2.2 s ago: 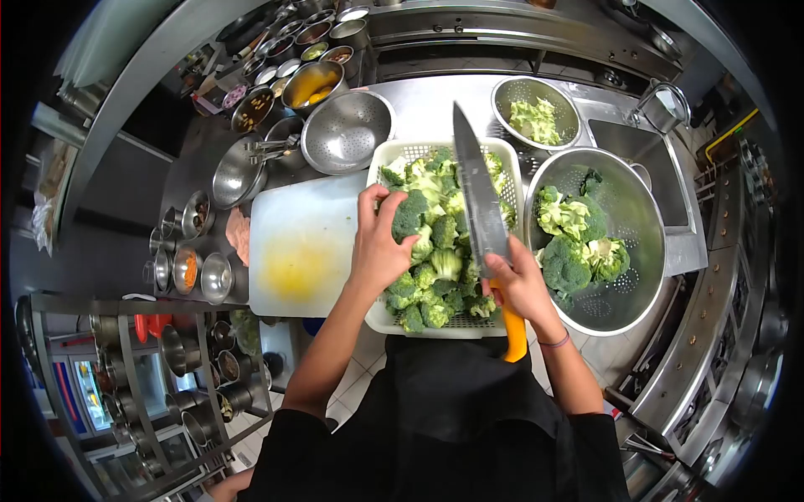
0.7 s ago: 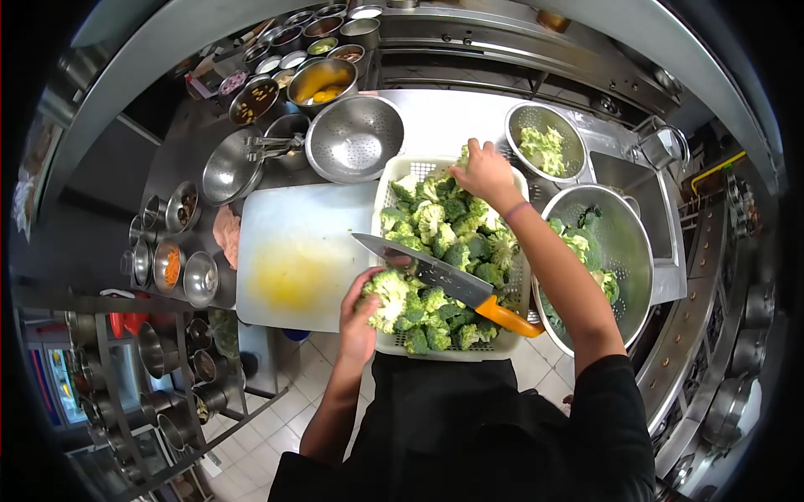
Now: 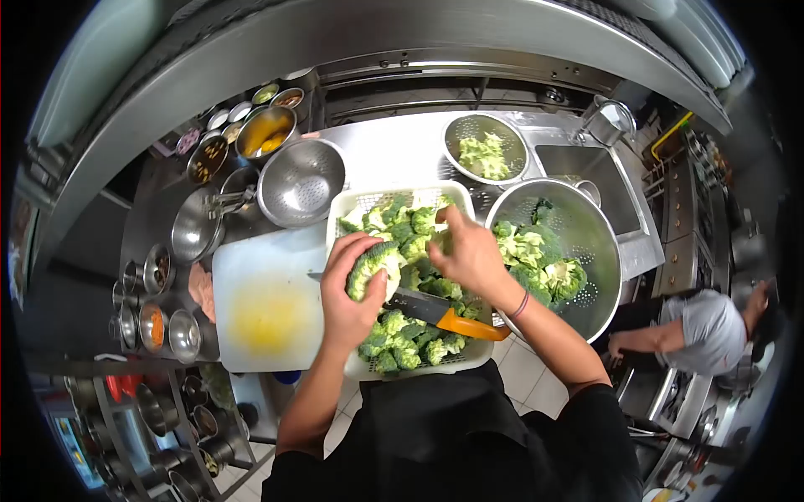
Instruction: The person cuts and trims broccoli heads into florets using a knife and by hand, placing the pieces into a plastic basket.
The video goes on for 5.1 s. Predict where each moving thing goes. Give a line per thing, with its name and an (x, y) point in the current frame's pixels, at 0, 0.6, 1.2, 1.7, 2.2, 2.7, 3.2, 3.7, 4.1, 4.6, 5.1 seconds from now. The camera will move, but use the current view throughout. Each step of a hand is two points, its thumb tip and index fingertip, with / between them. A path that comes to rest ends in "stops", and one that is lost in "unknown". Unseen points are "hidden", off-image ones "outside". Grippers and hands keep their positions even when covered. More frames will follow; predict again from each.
chef's knife with orange handle: (421, 307) (421, 307) (421, 307) (421, 307) (421, 307) (409, 301) (443, 260) (378, 247) (375, 246) (419, 252) (562, 288)
small trimmed broccoli crown: (374, 270) (324, 264) (361, 304) (352, 278) (391, 286) (286, 312) (273, 323) (362, 318) (363, 333) (367, 339) (398, 214)
left hand: (379, 275)/(375, 243) (304, 275)/(321, 244) (370, 328)/(356, 278) (353, 286)/(337, 255) (393, 312)/(365, 270) (244, 307)/(269, 284) (239, 316)/(256, 295) (332, 302)/(359, 279) (329, 313)/(374, 282) (364, 338)/(388, 277) (406, 227)/(405, 199)
right hand: (438, 237)/(446, 218) (483, 245)/(479, 216) (412, 333)/(416, 260) (429, 257)/(443, 226) (395, 308)/(395, 255) (459, 344)/(451, 318) (437, 339)/(454, 328) (388, 336)/(395, 323) (397, 345)/(403, 331) (416, 313)/(423, 294) (554, 319)/(557, 306)

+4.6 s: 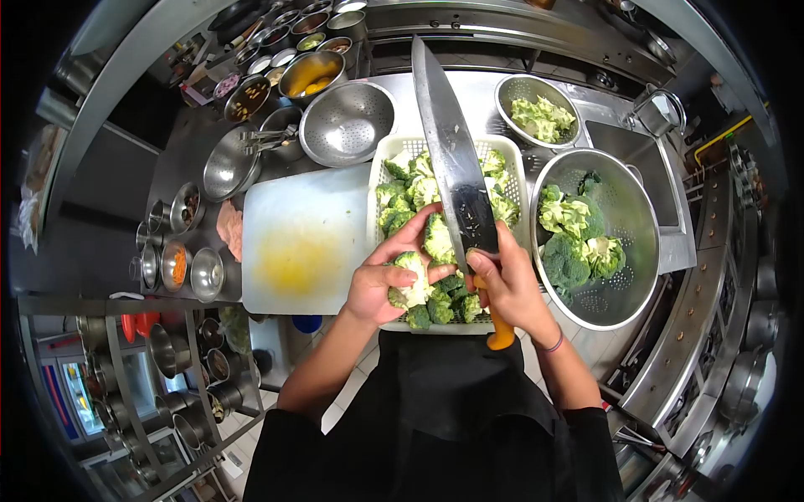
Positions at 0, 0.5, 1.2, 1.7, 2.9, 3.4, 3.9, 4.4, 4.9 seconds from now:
chef's knife with orange handle: (467, 201) (611, 258) (663, 318) (665, 300) (458, 234) (421, 196) (407, 186) (434, 172) (432, 178)
small trimmed broccoli crown: (412, 276) (450, 159) hidden hidden hidden hidden hidden hidden hidden
large broccoli head: (587, 217) (587, 217) (589, 220) (597, 215) (439, 248) (414, 222) (403, 218) (385, 193) (388, 188)
left hand: (411, 273)/(442, 212) (457, 172)/(458, 144) (588, 249)/(599, 203) (603, 238)/(611, 202) (393, 236)/(431, 218) (364, 214)/(394, 196) (375, 222)/(369, 174) (338, 194)/(363, 171) (369, 210)/(351, 164)
right hand: (466, 256)/(475, 237) (598, 288)/(602, 276) (658, 342)/(661, 333) (664, 331)/(667, 320) (526, 264)/(545, 262) (476, 232)/(487, 228) (453, 235)/(465, 233) (471, 229)/(482, 227) (454, 228)/(466, 228)

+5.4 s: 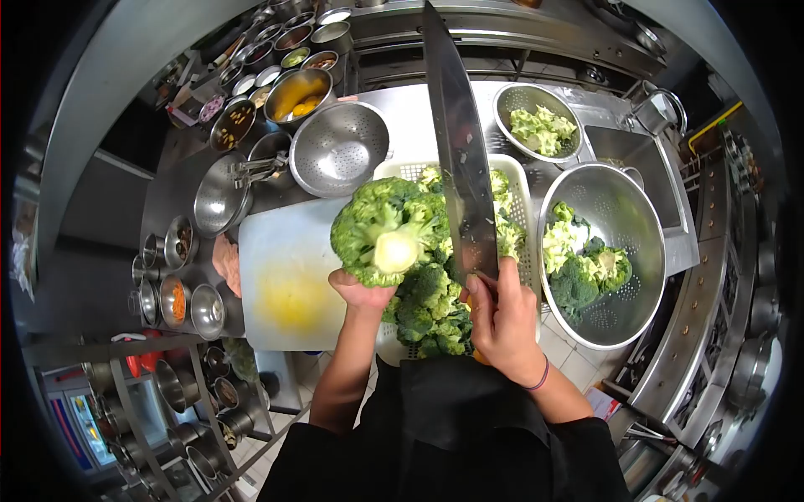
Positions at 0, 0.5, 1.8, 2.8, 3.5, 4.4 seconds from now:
chef's knife with orange handle: (469, 195) (455, 226) (464, 234) (488, 221) (441, 241) (501, 223)
large broccoli head: (388, 231) (377, 248) (388, 282) (405, 286) (420, 265) (399, 231)
left hand: (344, 274)/(365, 215) (322, 270)/(348, 231) (340, 253)/(388, 246) (353, 296)/(395, 265) (421, 303)/(389, 225) (351, 244)/(379, 206)
right hand: (469, 286)/(481, 273) (467, 280)/(478, 274) (491, 295)/(499, 292) (509, 294)/(519, 288) (485, 302)/(493, 293) (507, 293)/(519, 290)

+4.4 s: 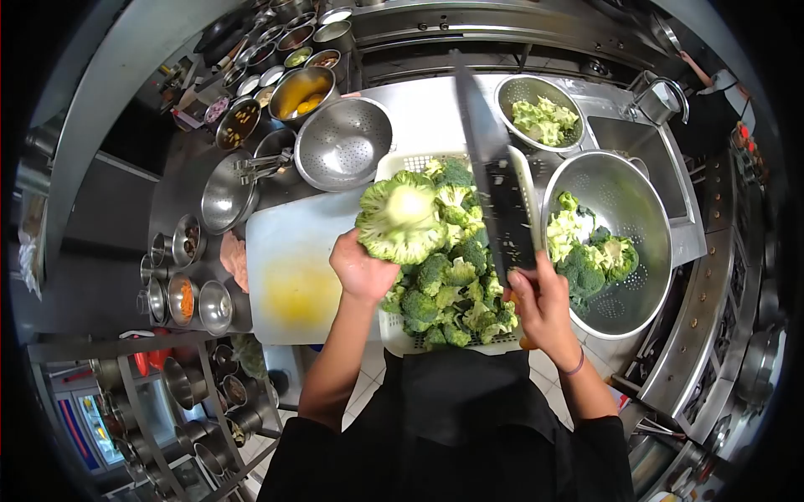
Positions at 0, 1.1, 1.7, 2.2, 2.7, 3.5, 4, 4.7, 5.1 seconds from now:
chef's knife with orange handle: (502, 207) (452, 226) (409, 241) (451, 210) (492, 191) (461, 235) (437, 232) (449, 243) (454, 243)
large broccoli head: (402, 218) (397, 265) (404, 244) (389, 222) (395, 228) (400, 228) (412, 227) (349, 258) (360, 263)
left hand: (354, 231)/(382, 194) (350, 235)/(406, 224) (361, 224)/(400, 216) (407, 252)/(359, 200) (407, 248)/(376, 218) (409, 253)/(377, 217) (427, 249)/(392, 212) (329, 274)/(337, 234) (351, 284)/(344, 247)
right hand: (510, 278)/(522, 274) (464, 292)/(475, 283) (483, 267)/(482, 260) (480, 277)/(491, 271) (491, 282)/(507, 271) (492, 309)/(492, 290) (478, 311)/(477, 292) (472, 282)/(491, 262) (489, 219)/(485, 186)

